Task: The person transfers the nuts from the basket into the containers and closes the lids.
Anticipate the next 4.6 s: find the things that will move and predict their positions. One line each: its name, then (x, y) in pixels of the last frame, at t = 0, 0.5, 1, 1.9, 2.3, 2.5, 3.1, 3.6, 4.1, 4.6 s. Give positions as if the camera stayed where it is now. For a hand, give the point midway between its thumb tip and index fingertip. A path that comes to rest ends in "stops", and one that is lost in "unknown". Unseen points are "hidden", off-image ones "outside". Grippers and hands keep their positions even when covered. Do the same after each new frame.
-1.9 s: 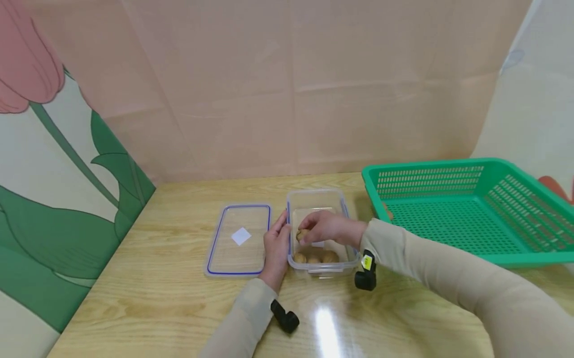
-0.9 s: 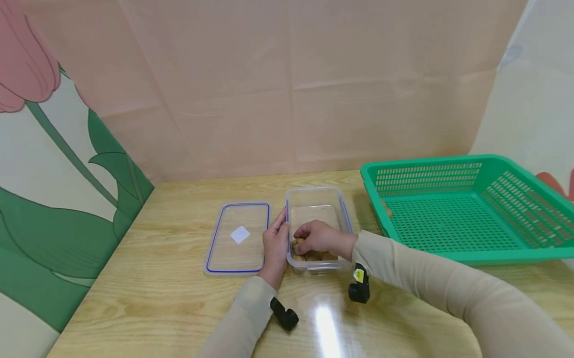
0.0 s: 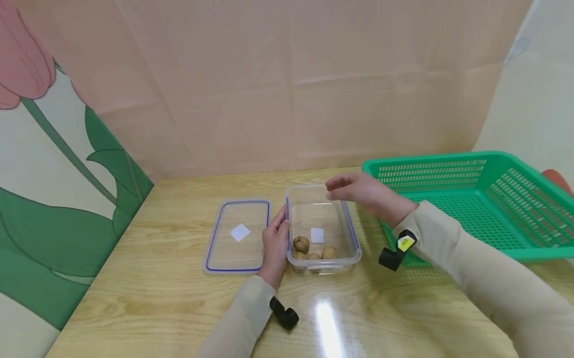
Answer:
oval walnut: (391, 210) (391, 210) (391, 210) (391, 210) (391, 210) (391, 210) (390, 210) (389, 204) (387, 191) (383, 183)
right hand: (337, 191) (365, 181) (390, 182) (397, 200) (398, 207) (399, 209) (395, 215) (393, 207) (393, 191) (392, 181)

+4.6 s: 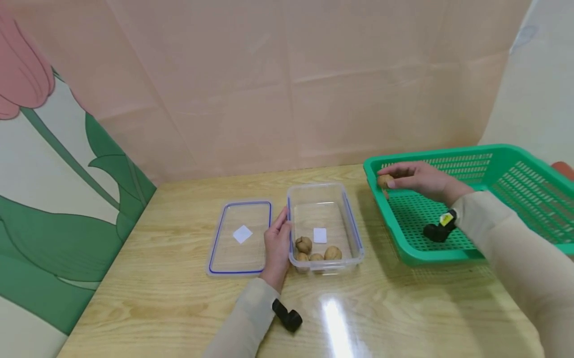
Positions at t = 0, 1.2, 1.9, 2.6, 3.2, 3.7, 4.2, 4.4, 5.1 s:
oval walnut: (385, 181) (350, 182) (322, 211) (308, 231) (302, 239) (301, 242) (302, 242) (308, 248) (308, 248)
right hand: (394, 179) (360, 181) (334, 207) (317, 229) (310, 239) (310, 245) (311, 240) (314, 235) (355, 178)

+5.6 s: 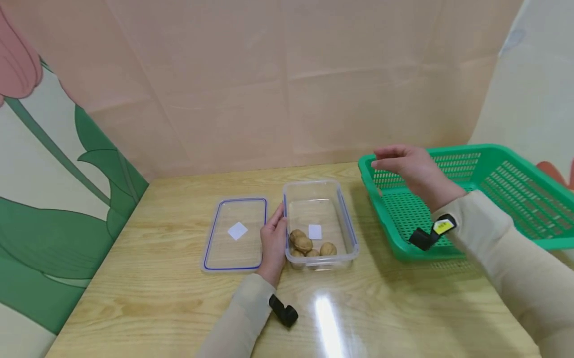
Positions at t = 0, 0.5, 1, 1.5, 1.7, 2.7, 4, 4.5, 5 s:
small pale walnut: (380, 194) (380, 194) hidden hidden hidden (379, 191) (365, 160) (346, 168) (325, 189)
right hand: (380, 158) (387, 171) (385, 182) (385, 189) (386, 189) (385, 190) (372, 160) (352, 168) (332, 190)

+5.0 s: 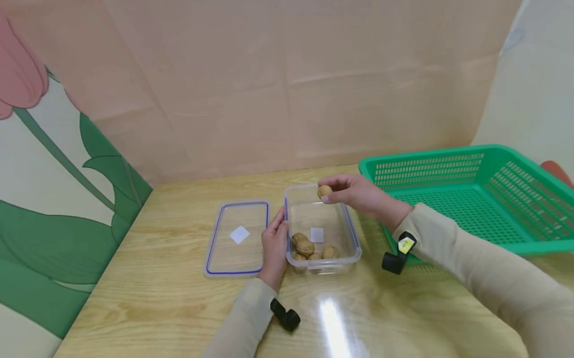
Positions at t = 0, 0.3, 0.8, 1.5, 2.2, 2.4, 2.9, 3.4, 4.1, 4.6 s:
small pale walnut: (325, 192) (313, 210) (302, 231) (297, 244) stops
left hand: (296, 213) (295, 213) (295, 214) (295, 214) (296, 213) (292, 213) (246, 206) (203, 215) (220, 230) (218, 234)
right hand: (332, 193) (319, 210) (309, 232) (304, 241) (309, 220) (310, 207) (281, 198) (264, 214) (272, 233) (276, 232)

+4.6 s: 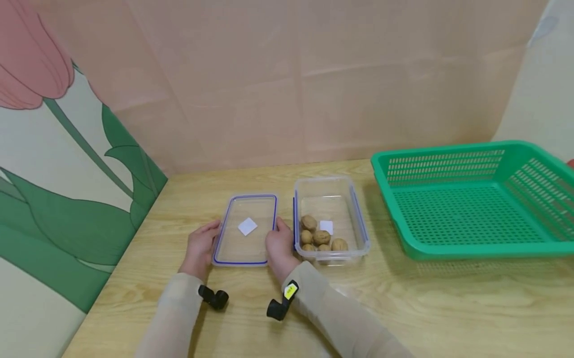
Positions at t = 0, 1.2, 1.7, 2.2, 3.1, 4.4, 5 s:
clear lid with blue seal: (247, 229) (258, 210) (305, 208) (325, 195) (330, 182) (326, 203) (326, 213)
left hand: (230, 224) (234, 209) (279, 207) (298, 199) (295, 198) (293, 210) (302, 220)
right hand: (287, 225) (304, 205) (353, 206) (379, 199) (388, 194) (382, 204) (376, 217)

